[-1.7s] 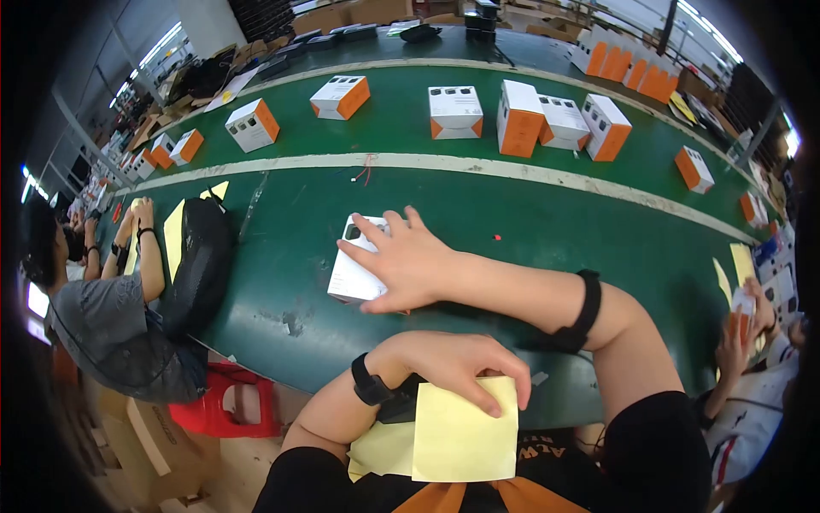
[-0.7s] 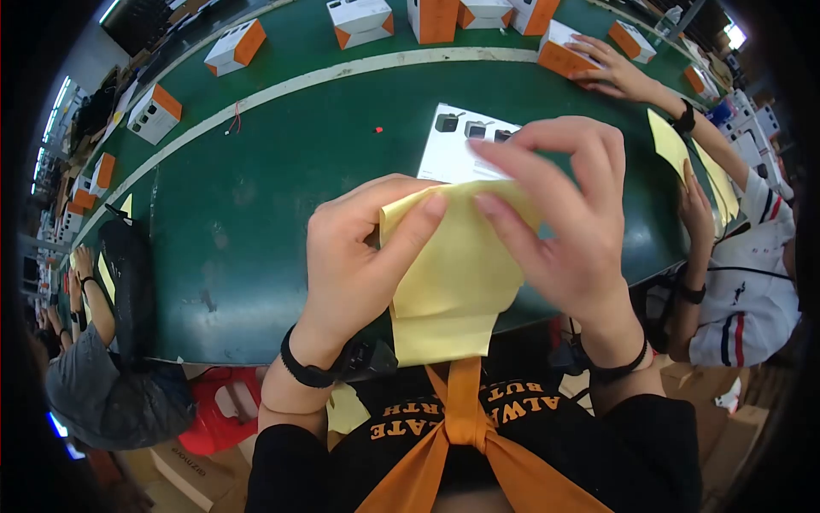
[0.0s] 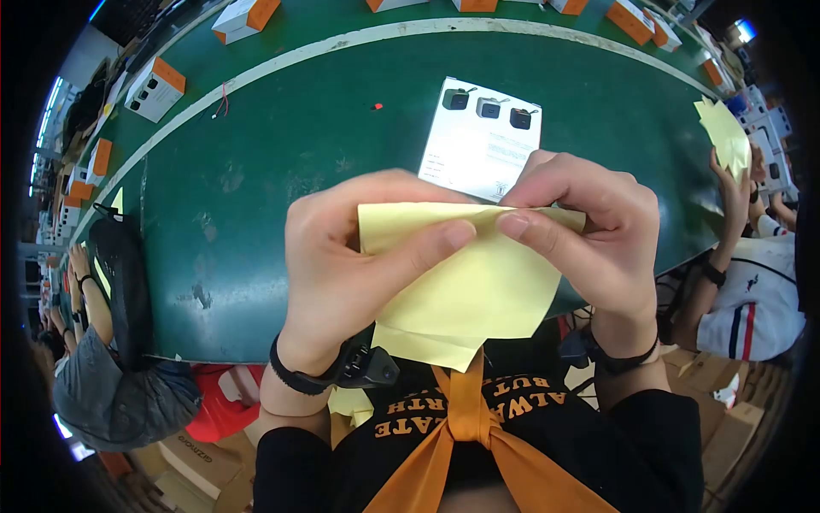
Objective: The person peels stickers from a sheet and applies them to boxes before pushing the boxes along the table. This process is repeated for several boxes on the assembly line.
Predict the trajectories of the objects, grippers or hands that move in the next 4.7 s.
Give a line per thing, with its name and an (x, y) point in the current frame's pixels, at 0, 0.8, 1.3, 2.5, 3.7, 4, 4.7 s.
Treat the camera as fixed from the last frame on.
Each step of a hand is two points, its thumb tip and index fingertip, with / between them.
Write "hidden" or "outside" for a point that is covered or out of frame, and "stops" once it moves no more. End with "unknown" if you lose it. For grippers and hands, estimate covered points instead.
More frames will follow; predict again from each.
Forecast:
yellow sticker backing sheet: (459, 276) (454, 247) (463, 236) (452, 242) (463, 264) (401, 262) (298, 258)
white and orange speaker box: (482, 139) (482, 139) (482, 139) (505, 172) (527, 193) (520, 192) outside
left hand: (473, 220)/(458, 193) (449, 150)/(453, 145) (463, 144)/(457, 135) (494, 139)/(479, 115) (518, 166)/(498, 134) (438, 139)/(423, 96) (222, 146)/(235, 153)
right hand: (512, 221)/(512, 206) (514, 187)/(515, 168) (516, 188)/(524, 159) (513, 85)/(508, 84) (564, 127)/(554, 109) (537, 244)/(530, 145) (280, 204)/(265, 118)

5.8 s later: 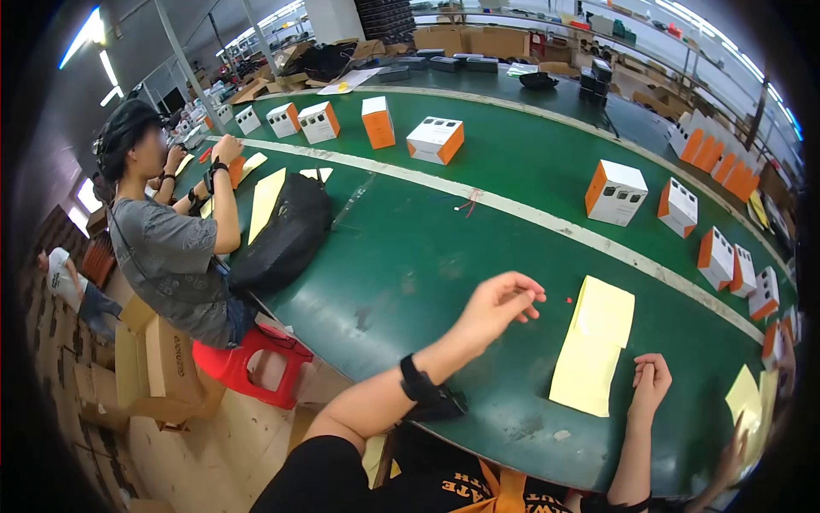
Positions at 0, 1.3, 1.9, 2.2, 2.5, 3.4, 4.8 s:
yellow sticker backing sheet: (593, 344) (593, 344) (593, 344) (593, 344) (555, 334) (505, 355) (439, 341)
white and orange speaker box: (378, 122) (394, 125) (451, 282) (499, 312) (497, 298) hidden (466, 272)
left hand: (533, 291)/(539, 290) (402, 116)/(381, 108) (475, 258)/(474, 243) (533, 311)/(524, 282) (477, 299)/(504, 246) (509, 336)/(512, 308) (449, 297)/(454, 286)
right hand: (647, 362)/(638, 363) (616, 348)/(607, 344) (610, 349)/(608, 339) (592, 362)/(595, 349) (588, 304)/(603, 274) (555, 337)/(577, 272) (465, 309)/(469, 275)

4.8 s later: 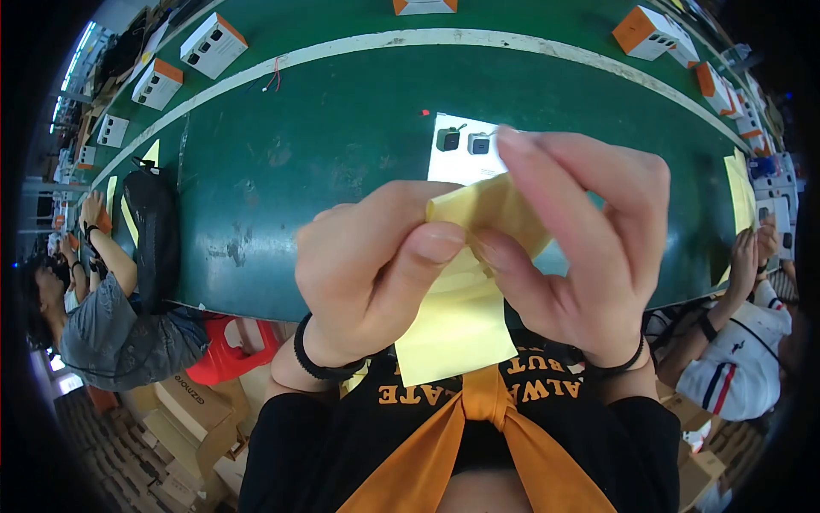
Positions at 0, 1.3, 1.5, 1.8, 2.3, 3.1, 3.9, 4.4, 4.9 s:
yellow sticker backing sheet: (461, 289) (399, 246) (397, 259) (393, 265) (393, 268) (424, 259) (425, 258) (374, 225) (341, 227)
white and orange speaker box: (469, 156) (471, 183) (469, 182) (466, 178) (461, 171) (467, 174) (476, 179) (476, 172) outside
clear round sticker: hidden (494, 116) (486, 136) (469, 134) (456, 129) hidden hidden hidden hidden
left hand: (468, 231)/(452, 192) (454, 162)/(448, 138) (461, 166)/(449, 150) (456, 168)/(450, 147) (454, 168)/(447, 146) (460, 152)/(446, 146) (467, 152)/(452, 149) (361, 91)/(376, 109) (294, 109)/(321, 131)
right hand: (488, 223)/(499, 167) (511, 112)/(505, 107) (494, 126)/(488, 126) (479, 127)/(473, 128) (469, 121)/(467, 121) (497, 107)/(499, 104) (480, 141)/(488, 138) (496, 241)/(469, 160) (482, 16)/outside

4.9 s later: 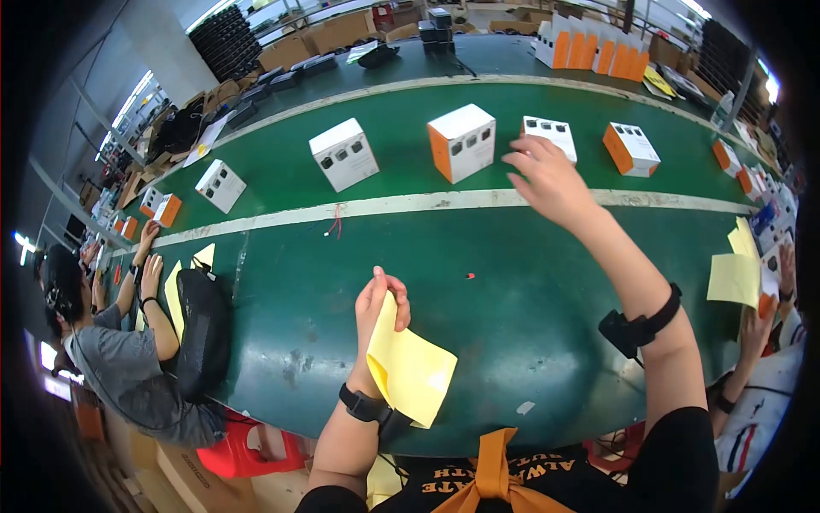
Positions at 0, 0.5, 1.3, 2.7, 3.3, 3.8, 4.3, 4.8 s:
yellow sticker backing sheet: (407, 366) (414, 372) (401, 392) (484, 372) (471, 370) (479, 363) (481, 357) (484, 353)
white and orange speaker box: (343, 154) (361, 152) (478, 300) (468, 277) stops
left hand: (376, 266)/(399, 287) (385, 272)/(408, 295) (372, 280)/(394, 320) (474, 353)/(462, 332) (480, 345)/(482, 333) (479, 342)/(470, 330) (476, 337)/(466, 334) (471, 342)/(464, 331)
right hand: (521, 181)/(512, 161) (374, 163)/(373, 118) (495, 265)/(500, 243) (512, 351)/(517, 318) (502, 346)/(502, 334) (508, 343)/(512, 335) (507, 345)/(513, 316) (512, 331)/(515, 326)

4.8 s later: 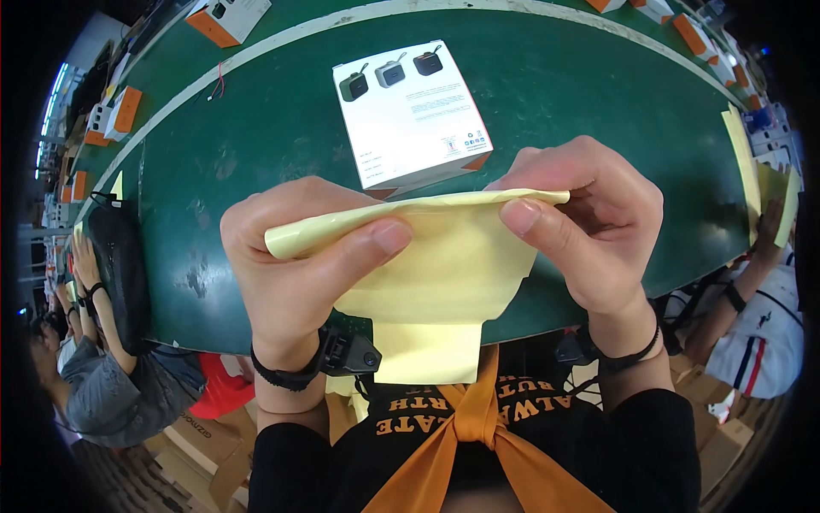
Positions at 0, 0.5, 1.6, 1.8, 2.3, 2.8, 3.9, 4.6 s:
yellow sticker backing sheet: (433, 269) (438, 259) (410, 245) (388, 241) (354, 225) (390, 258) (385, 257) (381, 271)
white and orange speaker box: (411, 118) (411, 118) (411, 118) (411, 118) (422, 121) (446, 163) (442, 167) (452, 21)
clear round sticker: hidden hidden hidden hidden (428, 15) (435, 101) hidden hidden
left hand: (403, 237)/(382, 212) (383, 210)/(396, 191) (400, 172)/(409, 150) (348, 139)/(370, 136) (395, 95)/(393, 91) (426, 133)/(426, 125) (421, 139)/(417, 123) (283, 91)/(313, 108)
right hand: (504, 213)/(510, 198) (511, 198)/(506, 179) (497, 181)/(492, 164) (574, 151)/(567, 126) (448, 7)/(443, 3) (453, 93)/(442, 86) (437, 81)/(450, 76) (455, 79)/(420, 7)

